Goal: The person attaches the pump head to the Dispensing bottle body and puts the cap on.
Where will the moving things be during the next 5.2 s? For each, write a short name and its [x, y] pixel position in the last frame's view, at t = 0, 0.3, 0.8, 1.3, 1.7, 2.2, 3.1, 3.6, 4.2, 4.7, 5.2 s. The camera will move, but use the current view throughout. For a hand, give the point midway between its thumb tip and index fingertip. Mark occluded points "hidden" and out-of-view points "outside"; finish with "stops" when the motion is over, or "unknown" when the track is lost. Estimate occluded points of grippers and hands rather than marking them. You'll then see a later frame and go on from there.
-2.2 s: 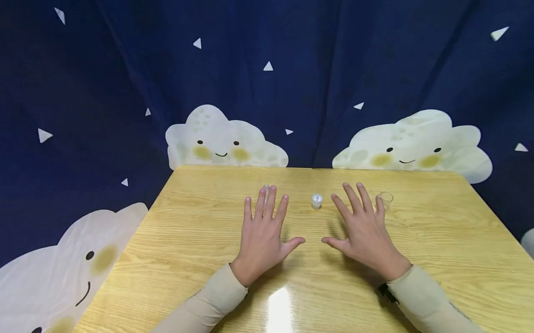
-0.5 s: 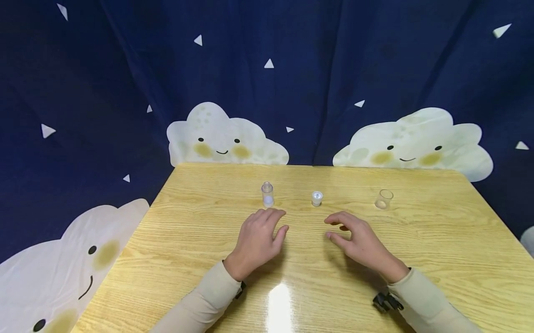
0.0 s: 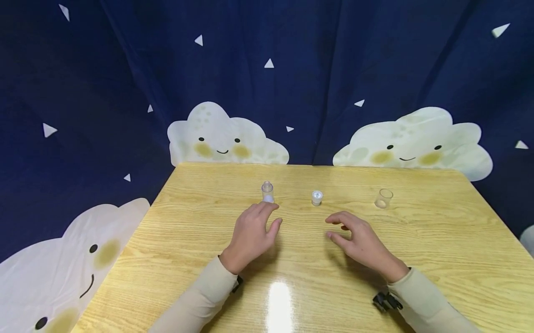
clear dispensing bottle body: [268, 193] [268, 193] [268, 193] [268, 193] [267, 193] [267, 194] [268, 191] [289, 200] [293, 203] stops
left hand: [282, 213] [269, 202] [262, 192] [267, 190] [272, 192] [273, 196] [274, 193] [295, 198] [297, 201] stops
right hand: [328, 228] [329, 227] [329, 227] [330, 228] [330, 228] [329, 230] [329, 228] [330, 228] [333, 227] [334, 224] [334, 218]

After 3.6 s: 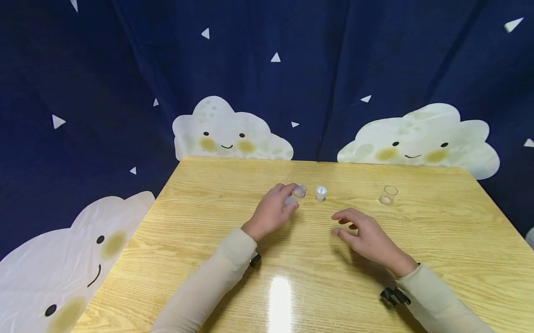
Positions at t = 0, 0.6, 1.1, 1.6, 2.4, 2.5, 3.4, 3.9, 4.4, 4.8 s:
right hand: [335, 224] [337, 224] [339, 221] [339, 214] [333, 191] [332, 190] [320, 193] [320, 194] [322, 193] [325, 192]

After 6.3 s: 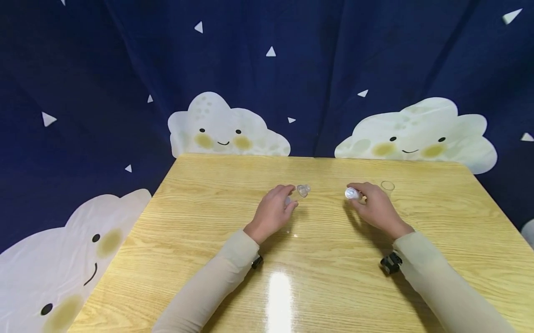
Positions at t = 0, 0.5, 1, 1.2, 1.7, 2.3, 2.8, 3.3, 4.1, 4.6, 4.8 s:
clear dispensing bottle body: [296, 194] [298, 195] [302, 196] [304, 196] [306, 197] [309, 199] stops
white pump head: [352, 193] [348, 192] [341, 190] [337, 190] [332, 191] [329, 195] stops
left hand: [299, 195] [301, 196] [303, 197] [306, 198] [309, 197] [312, 199] stops
right hand: [351, 193] [347, 191] [340, 190] [336, 191] [332, 190] [328, 195] [329, 198] [330, 198] [331, 201] [329, 200] [329, 193]

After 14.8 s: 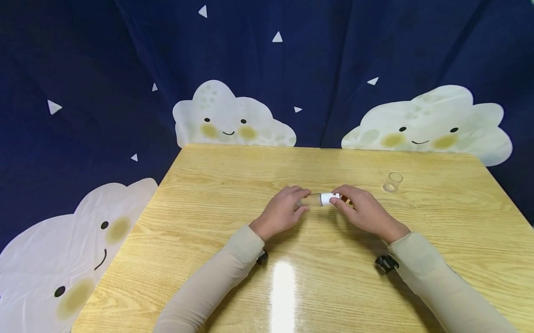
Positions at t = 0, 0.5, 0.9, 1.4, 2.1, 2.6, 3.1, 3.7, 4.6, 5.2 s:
clear dispensing bottle body: [311, 200] [310, 199] [310, 199] [312, 199] [311, 200] [310, 199] [311, 201] [307, 196] [313, 181] [318, 180]
white pump head: [330, 198] [329, 196] [330, 198] [330, 198] [330, 198] [328, 198] [327, 197] [322, 186] [316, 162] [320, 164]
left hand: [312, 200] [311, 199] [312, 199] [313, 200] [313, 200] [312, 200] [316, 201] [313, 194] [318, 171] [325, 172]
right hand: [333, 198] [333, 195] [334, 198] [334, 199] [332, 197] [330, 197] [330, 196] [339, 189] [343, 192] [346, 191]

